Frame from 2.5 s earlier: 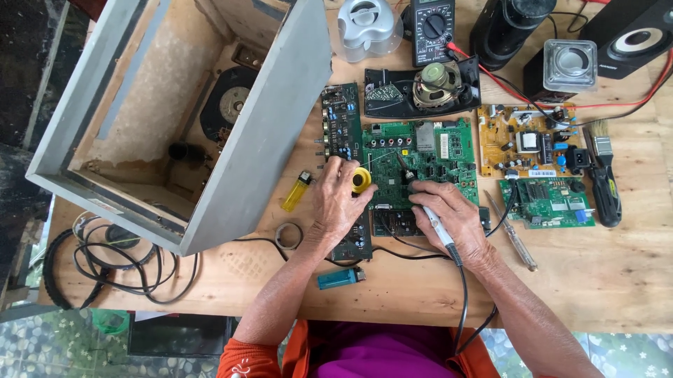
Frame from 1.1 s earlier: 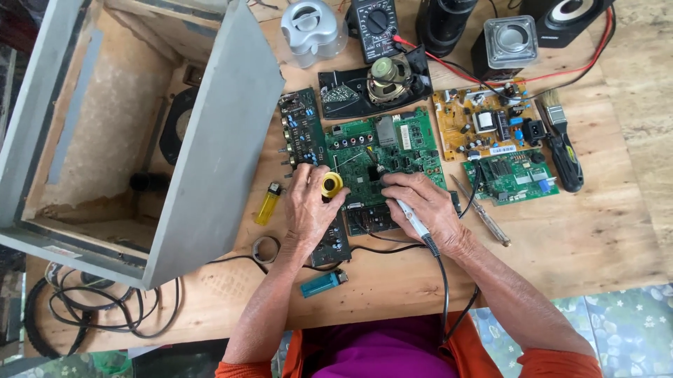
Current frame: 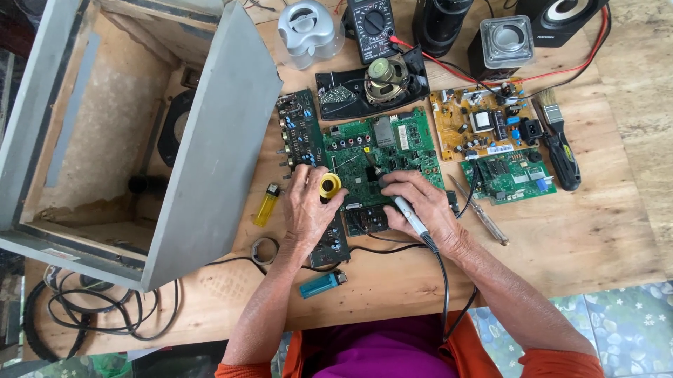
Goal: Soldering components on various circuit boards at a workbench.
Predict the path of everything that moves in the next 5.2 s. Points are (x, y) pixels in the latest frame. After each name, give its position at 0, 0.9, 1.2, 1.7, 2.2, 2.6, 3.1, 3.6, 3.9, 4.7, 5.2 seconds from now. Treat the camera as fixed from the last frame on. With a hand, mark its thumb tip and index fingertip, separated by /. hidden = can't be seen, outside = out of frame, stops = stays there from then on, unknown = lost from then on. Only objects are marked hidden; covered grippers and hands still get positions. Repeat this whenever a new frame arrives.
yellow spool of solder wire: (329, 186) (328, 185) (327, 183) (338, 175) (339, 172) (339, 174) (337, 174) (336, 174) (336, 174) (329, 175) (328, 174)
white and gray corded soldering iron: (405, 209) (478, 187) (452, 198) (418, 202) (410, 201) (409, 202) (406, 202) (405, 201) (405, 202) (399, 201) (399, 201)
left hand: (344, 191)/(326, 174) (342, 190)/(324, 174) (344, 186)/(325, 173) (353, 178)/(335, 165) (354, 174)/(334, 162) (354, 178)/(335, 164) (353, 177)/(332, 164) (353, 177)/(331, 164) (351, 178)/(331, 164) (344, 177)/(324, 164) (342, 176)/(323, 163)
right hand: (384, 205)/(382, 193) (449, 165)/(461, 161) (427, 181)/(433, 175) (397, 193)/(393, 183) (391, 191)/(386, 182) (387, 191)/(384, 183) (385, 190)/(380, 184) (385, 189)/(379, 183) (386, 190)/(381, 182) (381, 192)/(375, 184) (381, 191)/(374, 183)

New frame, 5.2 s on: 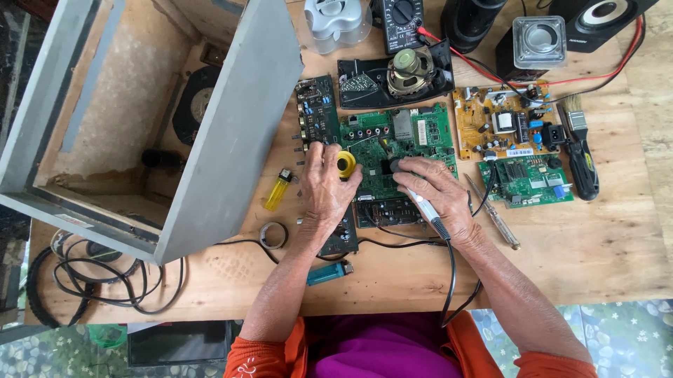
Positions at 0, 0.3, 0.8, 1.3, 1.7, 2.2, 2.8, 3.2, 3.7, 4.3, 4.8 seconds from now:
yellow spool of solder wire: (344, 164) (339, 163) (333, 162) (331, 161) (326, 161) (325, 160) (316, 159) (312, 158) (368, 198) (386, 201) (389, 200)
white and gray corded soldering iron: (416, 196) (415, 197) (412, 197) (412, 198) (408, 199) (407, 199) (408, 200) (433, 193) (504, 189) (487, 244) (476, 244)
left hand: (357, 167)/(340, 152) (350, 167)/(335, 153) (345, 166)/(327, 151) (343, 166)/(326, 151) (339, 165)/(320, 150) (338, 165)/(318, 151) (328, 165)/(307, 148) (326, 161)/(304, 148) (382, 204)/(370, 187) (402, 208)/(386, 187) (403, 206)/(387, 187)
right hand: (399, 185)/(393, 176) (396, 186)/(391, 177) (393, 187)/(387, 177) (390, 189)/(386, 180) (389, 189)/(382, 181) (387, 191)/(381, 179) (387, 192)/(380, 181) (414, 185)/(414, 174) (464, 175)/(478, 165) (458, 226)/(471, 224) (448, 223)/(459, 218)

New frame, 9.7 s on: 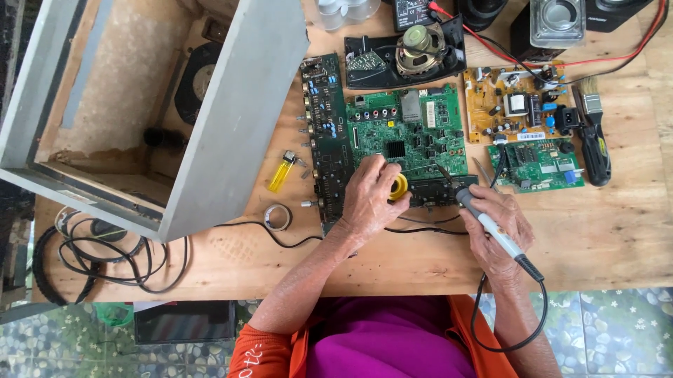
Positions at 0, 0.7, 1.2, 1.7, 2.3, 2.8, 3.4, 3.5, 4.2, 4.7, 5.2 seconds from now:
yellow spool of solder wire: (396, 186) (397, 187) (396, 186) (374, 175) (324, 152) (325, 148) (326, 146) (329, 145) (333, 147) (334, 151) (335, 153)
white and gray corded soldering iron: (489, 224) (486, 223) (486, 223) (491, 225) (428, 174) (421, 174) (416, 177) (414, 176) stops
left hand: (407, 192)/(398, 171) (407, 193)/(398, 172) (408, 192)/(397, 172) (392, 178)/(372, 161) (335, 154)/(325, 138) (335, 154)/(329, 137) (339, 154)/(336, 140) (341, 154)/(338, 140) (345, 155)/(342, 145) (339, 159)/(344, 150) (337, 161)/(346, 153)
right hand: (460, 205)/(472, 201) (457, 207)/(470, 203) (455, 208)/(468, 203) (460, 210)/(474, 204) (398, 162)/(402, 154) (398, 167)/(396, 158) (395, 165)/(390, 159) stops

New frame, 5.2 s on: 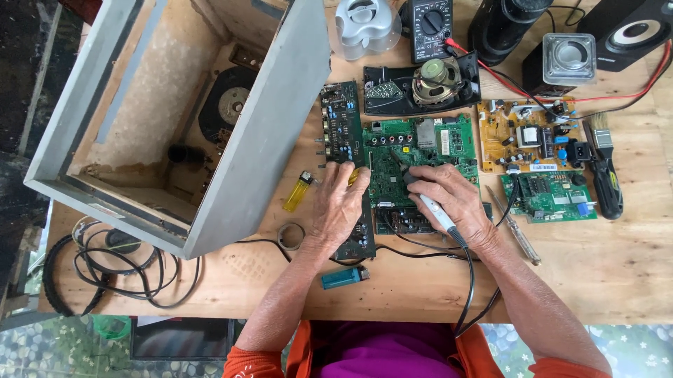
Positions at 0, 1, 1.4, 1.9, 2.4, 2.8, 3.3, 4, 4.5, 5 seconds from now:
yellow spool of solder wire: (353, 175) (352, 176) (351, 176) (358, 175) (376, 203) (377, 206) (381, 213) (380, 216) (364, 188) (364, 180)
white and gray corded soldering iron: (430, 205) (437, 207) (436, 206) (440, 205) (485, 216) (473, 217) (473, 218) (479, 222) (501, 212) (516, 177)
left hand: (355, 182)/(365, 176) (355, 187)/(365, 177) (361, 184)/(365, 176) (356, 176)/(362, 172) (370, 197)/(379, 190) (373, 199)/(381, 192) (376, 200)/(384, 196) (373, 200)/(383, 195) (358, 185)/(363, 176) (365, 185)/(368, 176)
right hand: (413, 193)/(408, 187) (414, 194)/(413, 191) (416, 193)/(415, 189) (417, 192)/(418, 190) (458, 191)/(450, 180) (437, 188)/(435, 185) (447, 186)/(444, 185) (450, 190)/(450, 191) (489, 195)/(486, 176) (506, 154)/(482, 169)

